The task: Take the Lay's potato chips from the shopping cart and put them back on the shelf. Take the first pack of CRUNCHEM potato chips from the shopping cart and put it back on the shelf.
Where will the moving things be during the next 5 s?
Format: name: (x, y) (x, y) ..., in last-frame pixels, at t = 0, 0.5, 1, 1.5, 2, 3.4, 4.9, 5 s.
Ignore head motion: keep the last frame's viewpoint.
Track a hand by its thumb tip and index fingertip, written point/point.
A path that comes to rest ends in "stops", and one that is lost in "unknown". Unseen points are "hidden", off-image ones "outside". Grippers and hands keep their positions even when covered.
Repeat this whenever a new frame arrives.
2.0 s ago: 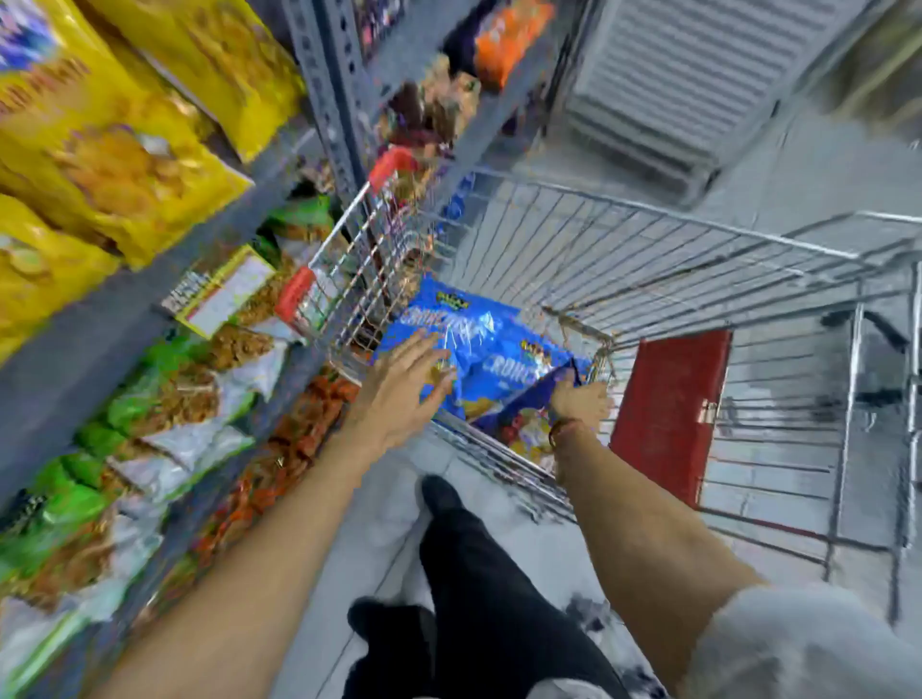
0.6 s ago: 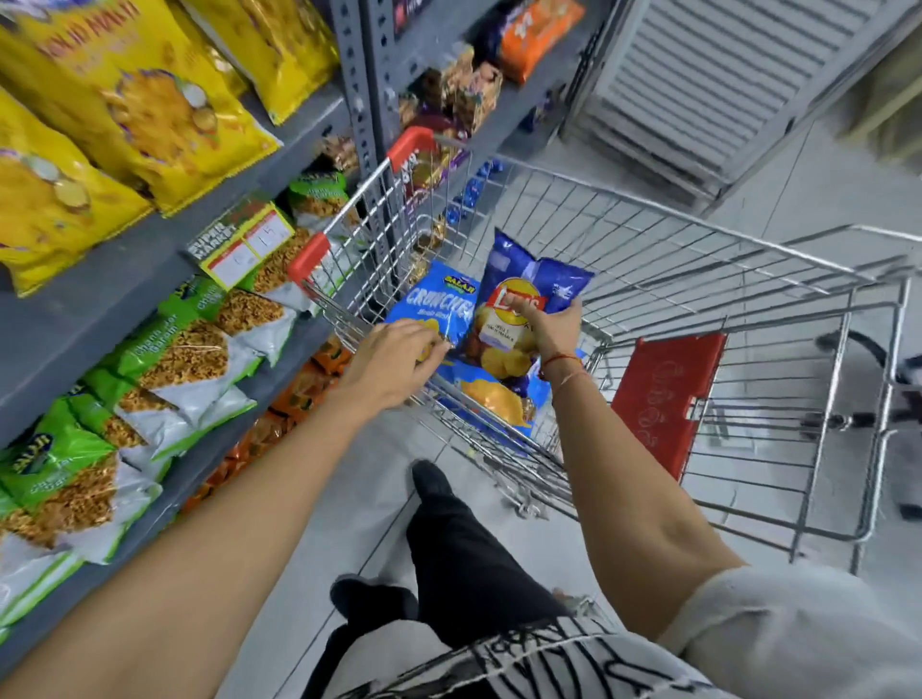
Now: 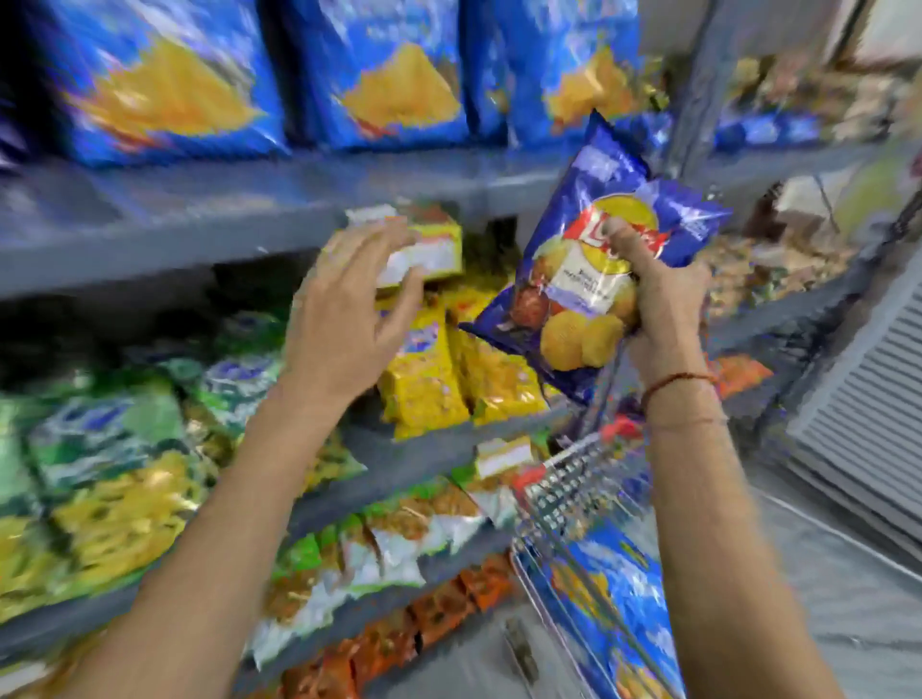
dark blue Lay's chips bag: (591, 267) outside outside outside hidden hidden hidden hidden
blue Balaji Crunchem chips bag: (598, 576) (598, 576) (598, 576) (598, 576) (598, 576) (609, 578) outside outside
left hand: (411, 269)/(408, 241) outside outside outside (503, 401)/(498, 388) (598, 543)/(578, 556) outside outside
right hand: (599, 230)/(627, 224) outside outside outside (580, 371)/(593, 369) (626, 579)/(655, 601) outside outside

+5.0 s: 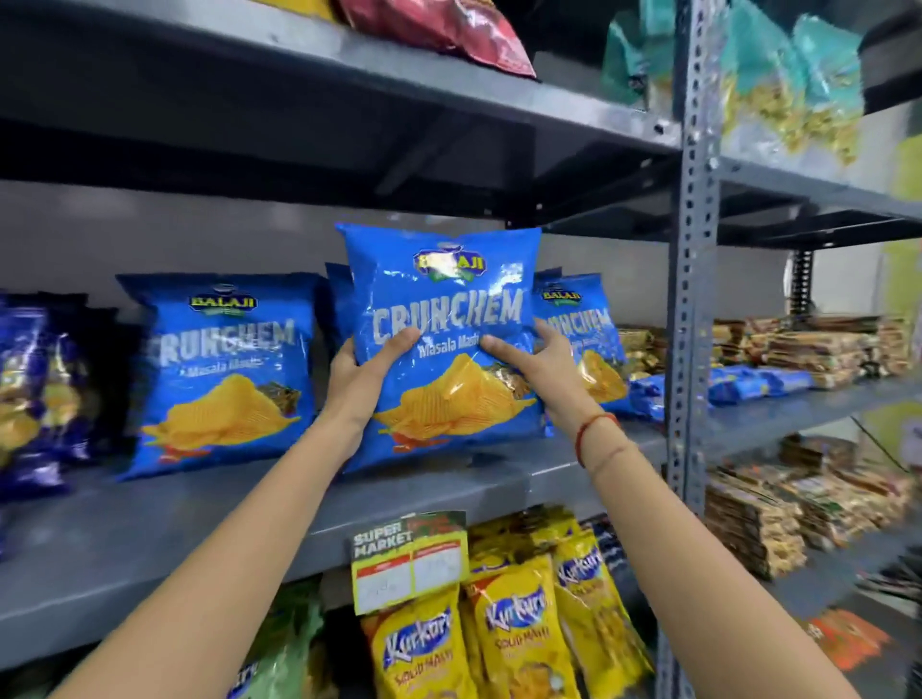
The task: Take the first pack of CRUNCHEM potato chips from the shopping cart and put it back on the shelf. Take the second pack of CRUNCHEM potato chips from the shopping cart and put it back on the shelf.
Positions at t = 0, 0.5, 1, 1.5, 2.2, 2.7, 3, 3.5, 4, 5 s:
blue Balaji Crunchem chips bag: (444, 346) (419, 372) stops
blue Balaji Crunchem chips bag: outside outside outside outside outside outside outside (603, 418) (251, 332) (195, 401)
left hand: (414, 331)/(401, 325) (396, 351)/(367, 357) (584, 503)/(571, 467) outside outside outside outside (586, 488)/(531, 416) (233, 382)/(183, 332) (92, 477)/(16, 404)
right hand: (478, 341)/(498, 325) (458, 362)/(489, 351) (649, 481)/(660, 473) outside outside outside outside (633, 423)/(634, 407) (257, 306)/(333, 303) (185, 337)/(251, 300)

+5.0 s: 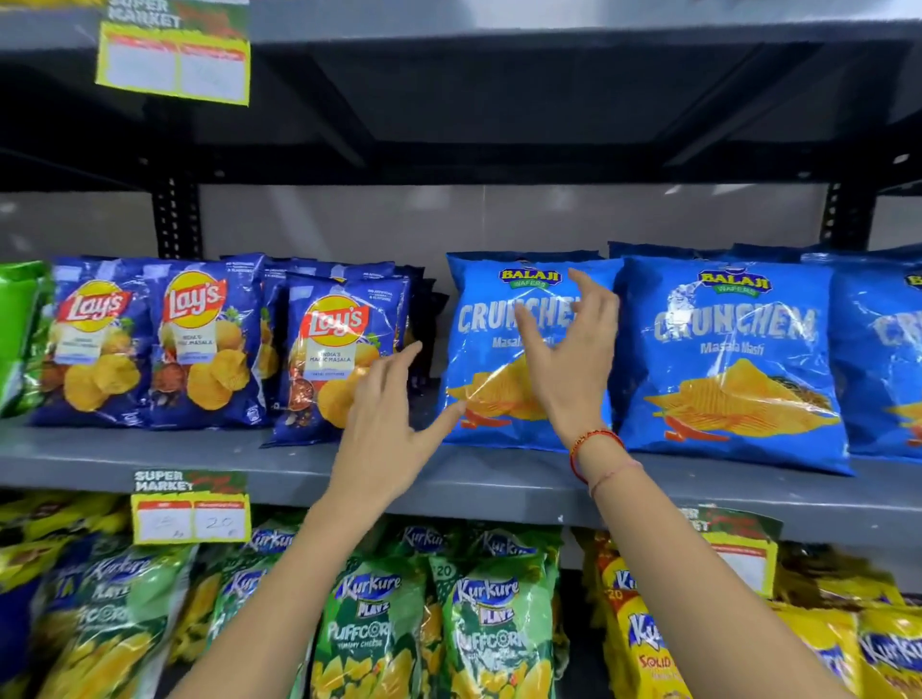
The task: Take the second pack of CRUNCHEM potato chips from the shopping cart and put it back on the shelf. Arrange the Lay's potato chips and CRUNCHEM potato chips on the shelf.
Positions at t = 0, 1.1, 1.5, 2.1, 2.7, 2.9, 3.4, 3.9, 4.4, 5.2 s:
dark blue Lay's chips bag: (336, 360) (312, 341) (319, 351) stops
left hand: (461, 402)/(419, 342) (323, 473)/(318, 464) (323, 475)/(318, 461) (336, 421)/(337, 418) (473, 322)/(448, 343) (477, 321)/(476, 361) (461, 317)/(474, 336) (463, 320)/(463, 339) (686, 318)/(651, 285) (705, 331)/(659, 329)
right hand: (521, 303)/(568, 274) (301, 377)/(361, 343) (308, 379)/(342, 362) (356, 331)/(403, 322) (560, 323)/(597, 334) (565, 307)/(577, 336) (571, 314)/(568, 346) (570, 326)/(598, 337) (769, 312)/(812, 306) (766, 343)/(795, 341)

